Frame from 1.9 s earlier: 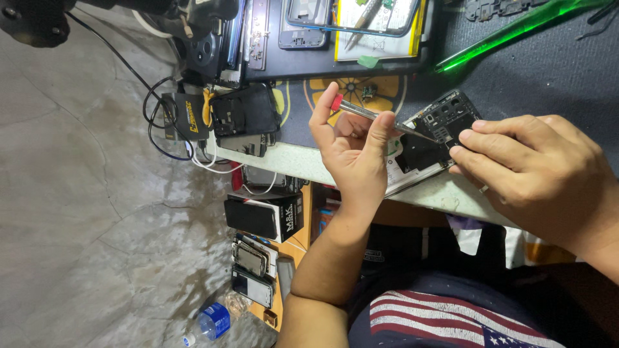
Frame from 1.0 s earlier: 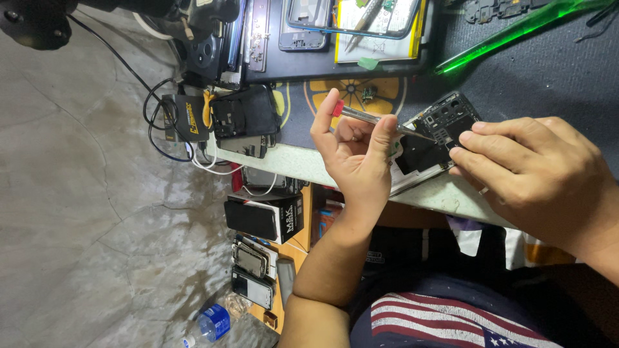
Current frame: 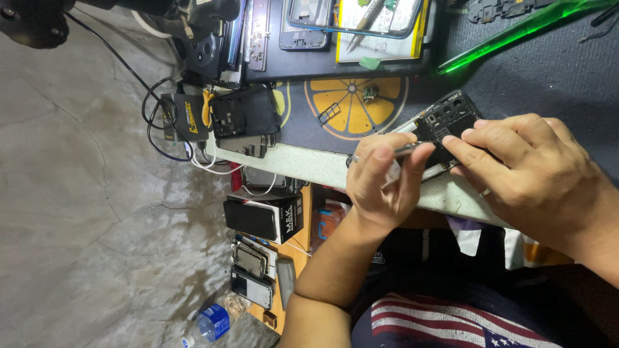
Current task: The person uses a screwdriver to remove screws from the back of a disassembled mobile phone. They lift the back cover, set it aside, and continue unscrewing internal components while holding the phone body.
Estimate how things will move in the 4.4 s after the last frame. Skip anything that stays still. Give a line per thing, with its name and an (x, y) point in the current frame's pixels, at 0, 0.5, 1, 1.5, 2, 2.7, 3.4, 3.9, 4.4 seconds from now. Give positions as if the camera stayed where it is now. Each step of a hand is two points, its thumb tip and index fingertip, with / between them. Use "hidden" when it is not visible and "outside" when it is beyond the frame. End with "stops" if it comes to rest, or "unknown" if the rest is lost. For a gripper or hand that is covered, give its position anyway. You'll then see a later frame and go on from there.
left hand: (428, 147)/(381, 144) (438, 144)/(423, 134) (436, 141)/(416, 131) (446, 156)/(427, 149) (439, 143)/(420, 139) (432, 148)/(418, 140) (431, 147)/(417, 138) (445, 148)/(421, 143) (431, 146)/(423, 149)
right hand: (459, 171)/(452, 139) (466, 167)/(456, 140) (463, 170)/(457, 141) (463, 172)/(457, 143) (461, 171)/(454, 143) (462, 169)/(472, 152) (479, 169)/(472, 153) (493, 161)/(470, 150) (489, 162)/(473, 150)

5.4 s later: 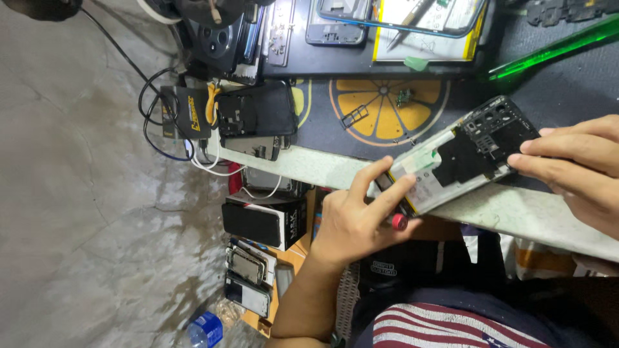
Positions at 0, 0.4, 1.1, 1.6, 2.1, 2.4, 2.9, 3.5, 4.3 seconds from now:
silver screwdriver with red cap: (395, 219) (408, 236) (440, 245) (434, 208) (438, 207) (438, 207) (438, 204) (437, 204) (435, 217)
opened phone with exposed battery: (455, 159) (462, 167) (498, 169) (510, 177) (514, 177) (515, 178) (516, 180) (511, 178) (512, 197)
left hand: (416, 220)/(410, 176) (446, 243)/(422, 186) (475, 226)/(457, 182) (438, 188)/(458, 150) (439, 185)/(461, 149) (439, 180)/(455, 147) (439, 173)/(451, 141) (431, 178)/(449, 143) (441, 179)/(460, 171)
right hand: (543, 168)/(514, 152) (521, 160)/(522, 141) (525, 175)/(553, 103) (537, 179)/(531, 115) (538, 178)/(534, 115) (541, 178)/(531, 116) (542, 181)/(532, 120) (538, 182)/(534, 115) (510, 195)/(519, 137)

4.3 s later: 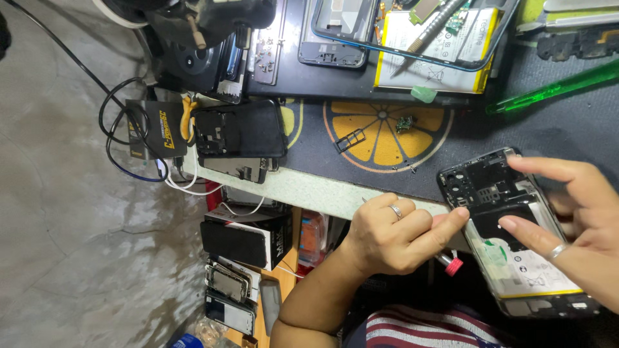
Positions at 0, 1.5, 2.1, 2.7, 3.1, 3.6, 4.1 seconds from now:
silver screwdriver with red cap: (438, 255) (305, 178) (355, 167) (337, 158) (343, 158) (340, 157) (337, 161)
opened phone with exposed battery: (514, 233) (501, 230) (501, 231) (501, 232) (500, 230) (495, 207) (494, 217)
left hand: (443, 213)/(465, 209) (329, 173)/(318, 152) (374, 172)/(309, 139) (348, 157)/(281, 134) (357, 156)/(296, 132) (355, 157)/(290, 131) (359, 160)/(286, 131)
right hand: (508, 226)/(517, 166) (500, 218)/(504, 152) (498, 220)/(500, 154) (498, 221)/(501, 155) (498, 221)/(500, 155) (497, 204)/(517, 147) (453, 198)/(452, 177)

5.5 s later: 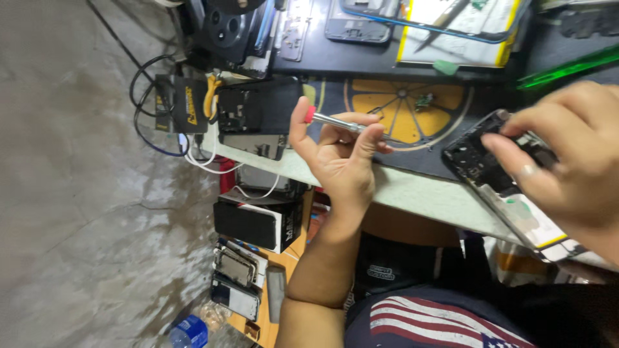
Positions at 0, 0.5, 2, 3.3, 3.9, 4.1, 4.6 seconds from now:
silver screwdriver with red cap: (359, 130) (389, 124) (394, 110) (399, 112) (402, 111) (402, 109) (401, 116)
opened phone with exposed battery: (520, 186) (518, 194) (531, 178) (543, 182) (537, 181) (534, 180) (531, 179)
left hand: (376, 129)/(306, 101) (393, 126)/(322, 89) (399, 108)/(334, 76) (402, 109)/(343, 74) (404, 106)/(344, 70) (405, 106)/(343, 70) (405, 110)/(344, 75)
right hand: (488, 144)/(510, 127) (516, 239)/(516, 180) (531, 226)/(524, 164) (543, 227)/(535, 169) (536, 233)/(533, 169) (529, 236)/(534, 176) (549, 241)/(534, 181)

